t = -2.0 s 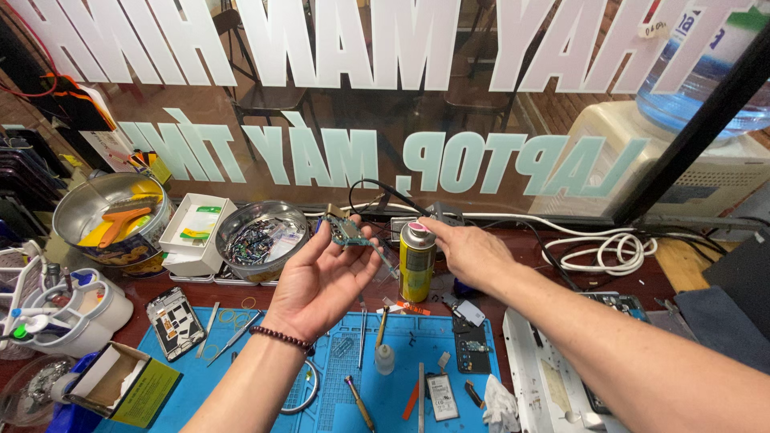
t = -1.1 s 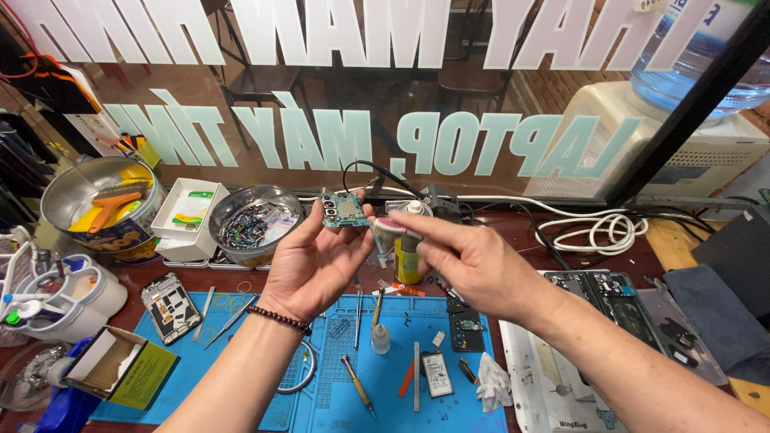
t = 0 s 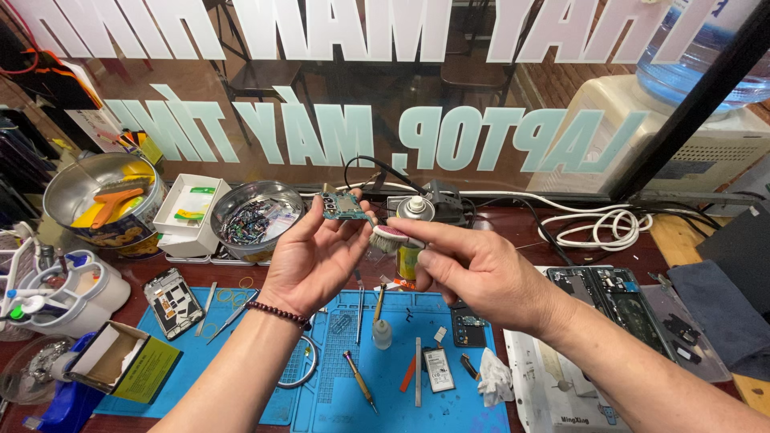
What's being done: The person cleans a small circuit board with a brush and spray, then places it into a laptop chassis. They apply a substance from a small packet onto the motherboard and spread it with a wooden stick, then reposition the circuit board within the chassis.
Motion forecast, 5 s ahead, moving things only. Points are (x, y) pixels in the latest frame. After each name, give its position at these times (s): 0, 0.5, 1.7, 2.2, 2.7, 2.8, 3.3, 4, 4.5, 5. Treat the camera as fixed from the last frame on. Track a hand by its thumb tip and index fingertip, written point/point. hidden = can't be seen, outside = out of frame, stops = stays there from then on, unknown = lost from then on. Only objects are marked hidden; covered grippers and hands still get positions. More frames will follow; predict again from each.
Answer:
small green circuit board: (343, 207) (348, 213) (353, 221) (347, 215) (343, 214) (339, 213) (340, 213) (334, 217) stops
white and pink toothbrush: (395, 235) (394, 239) (428, 204) (424, 207) (422, 203) (409, 195) (370, 260) (358, 267) (366, 260) (369, 251)
left hand: (313, 194)/(355, 193) (322, 202)/(357, 200) (325, 211)/(369, 204) (317, 204)/(372, 192) (311, 205)/(367, 190) (306, 203)/(361, 192) (310, 204)/(359, 194) (303, 208)/(362, 193) (305, 205)/(360, 196) (304, 207)/(358, 197)
right hand: (423, 262)/(391, 225) (424, 260)/(394, 228) (446, 219)/(432, 195) (462, 227)/(431, 195) (443, 212)/(426, 190) (436, 216)/(412, 180) (406, 281)/(370, 238) (407, 286)/(360, 245) (411, 280)/(368, 241) (418, 275)/(373, 230)

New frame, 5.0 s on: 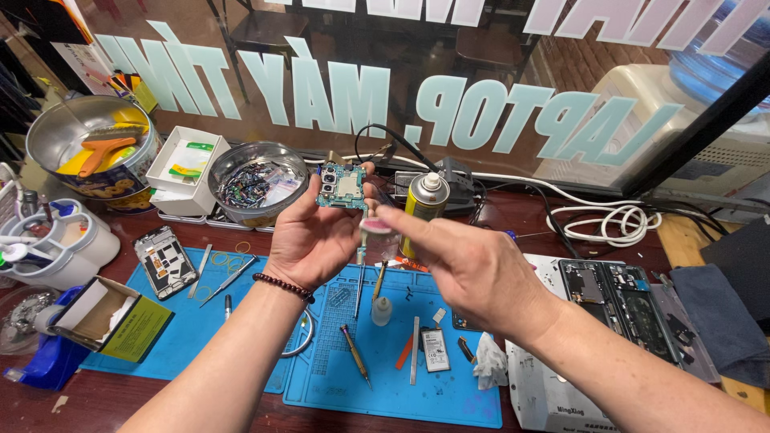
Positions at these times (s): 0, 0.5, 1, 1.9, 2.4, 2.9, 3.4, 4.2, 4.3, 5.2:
small green circuit board: (343, 186) (351, 191) (358, 195) (369, 199) (372, 202) (372, 204) (370, 202) (372, 199) (373, 198) (393, 202)
white and pink toothbrush: (380, 226) (385, 215) (412, 205) (385, 217) (389, 220) (404, 214) (412, 212) (432, 212) (437, 208) (445, 210)
left hand: (313, 174)/(369, 169) (320, 176)/(371, 170) (327, 181)/(377, 176) (344, 190)/(389, 185) (349, 194)/(389, 185) (347, 193)/(387, 194) (343, 191)/(381, 188) (345, 187)/(386, 183) (347, 186)/(388, 182) (366, 187)/(404, 194)
right hand: (429, 256)/(387, 205) (424, 244)/(391, 199) (439, 232)/(415, 189) (430, 245)/(389, 203) (432, 246)/(391, 206) (437, 237)/(398, 200) (442, 236)/(412, 195) (456, 240)/(435, 199) (461, 242)/(440, 198) (470, 241)/(450, 201)

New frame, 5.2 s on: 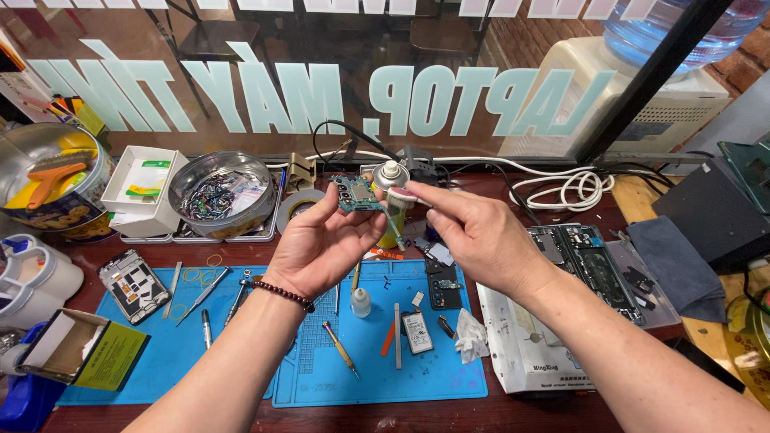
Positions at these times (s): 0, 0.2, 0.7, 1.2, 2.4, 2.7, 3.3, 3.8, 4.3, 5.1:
small green circuit board: (357, 194) (355, 190) (348, 189) (347, 191) (337, 195) (338, 194) (342, 195) (344, 196) (348, 197) (351, 197)
white and pink toothbrush: (407, 195) (401, 196) (396, 203) (392, 209) (389, 226) (385, 234) (395, 215) (389, 212) (389, 203) (405, 196)
left hand: (328, 182)/(367, 185) (324, 178)/(367, 183) (318, 177)/(368, 185) (316, 179)/(365, 186) (307, 182)/(347, 185) (307, 183)/(347, 185) (313, 183)/(352, 190) (315, 185)/(353, 191) (320, 184)/(361, 194) (322, 183)/(362, 188)
right hand: (434, 221)/(410, 186) (429, 223)/(407, 189) (424, 227)/(404, 194) (421, 235)/(399, 201) (418, 250)/(395, 215) (415, 253)/(390, 216) (421, 238)/(400, 200) (416, 235)/(394, 201) (415, 226)/(393, 190) (423, 218)/(402, 183)

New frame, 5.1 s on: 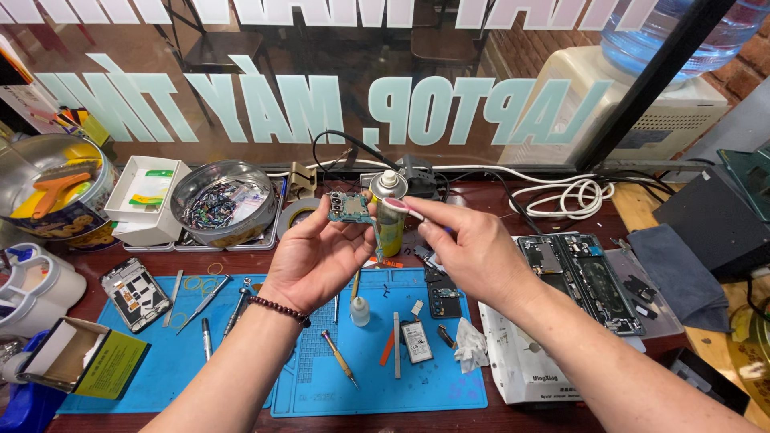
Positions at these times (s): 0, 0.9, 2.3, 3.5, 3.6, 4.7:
small green circuit board: (350, 207) (358, 202) (247, 247) (492, 260) (510, 274) (580, 228)
white and pink toothbrush: (402, 207) (383, 212) (341, 328) (305, 319) stops
left hand: (321, 193)/(361, 198) (333, 190)/(372, 198) (218, 238)/(261, 238) (481, 255)/(494, 248) (503, 265)/(518, 263) (459, 264)/(460, 260)
right hand: (421, 227)/(400, 192) (418, 233)/(395, 202) (326, 311)/(338, 295) (517, 299)/(513, 293) (536, 311)/(529, 306) (603, 264)/(595, 265)

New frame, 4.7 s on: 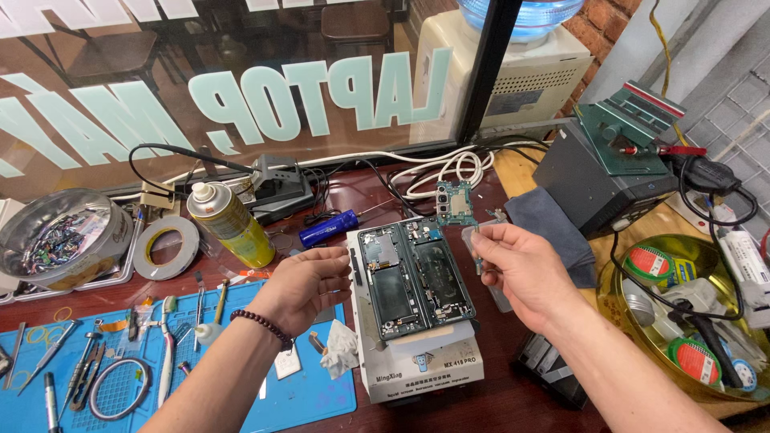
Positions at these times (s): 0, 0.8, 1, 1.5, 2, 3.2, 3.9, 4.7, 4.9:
small green circuit board: (455, 204) (385, 241) (388, 238) (418, 208) (403, 217) (427, 206) (436, 216) (446, 228) (432, 227)
left hand: (344, 260)/(347, 255) (366, 257)/(368, 244) (357, 248)/(366, 227) (366, 238)/(370, 230) (364, 230)/(373, 213) (369, 242)/(367, 237) (366, 243)/(368, 239) (362, 244)/(365, 238) (372, 241)/(374, 232)
right hand: (478, 238)/(474, 240) (406, 263)/(411, 262) (412, 259)/(418, 256) (439, 235)/(440, 237) (426, 247)/(428, 245) (447, 235)/(450, 231) (460, 238)/(453, 239) (468, 255)/(468, 255) (451, 252)/(453, 250)

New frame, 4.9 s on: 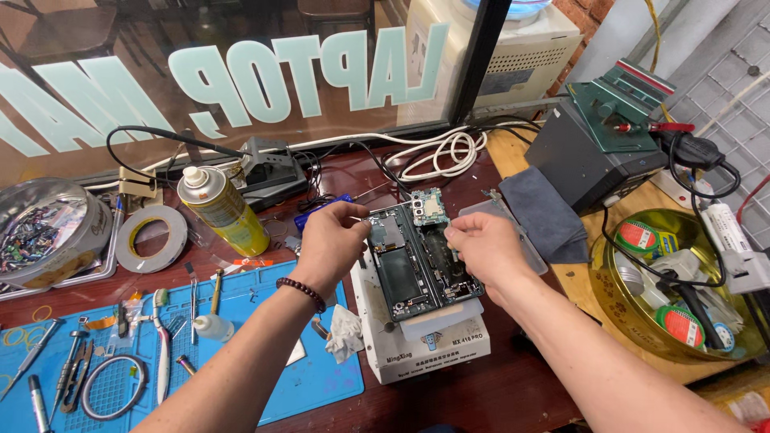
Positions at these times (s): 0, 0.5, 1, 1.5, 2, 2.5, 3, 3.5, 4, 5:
left hand: (368, 224)/(369, 215) (388, 226)/(386, 220) (389, 231)/(390, 226) (388, 234)/(391, 231) (379, 234)/(381, 235) (376, 239)/(379, 239) (400, 220)/(408, 234) (228, 267)/(276, 245) (262, 310)/(253, 262) (50, 318)/(70, 320)
right hand: (447, 233)/(448, 231) (440, 238)/(448, 235) (439, 240)/(446, 238) (438, 242)/(447, 245) (445, 238)/(450, 240) (445, 246)/(455, 253) (441, 201)/(436, 192) (200, 343)/(195, 280) (258, 244)/(214, 273) (103, 261)/(128, 258)

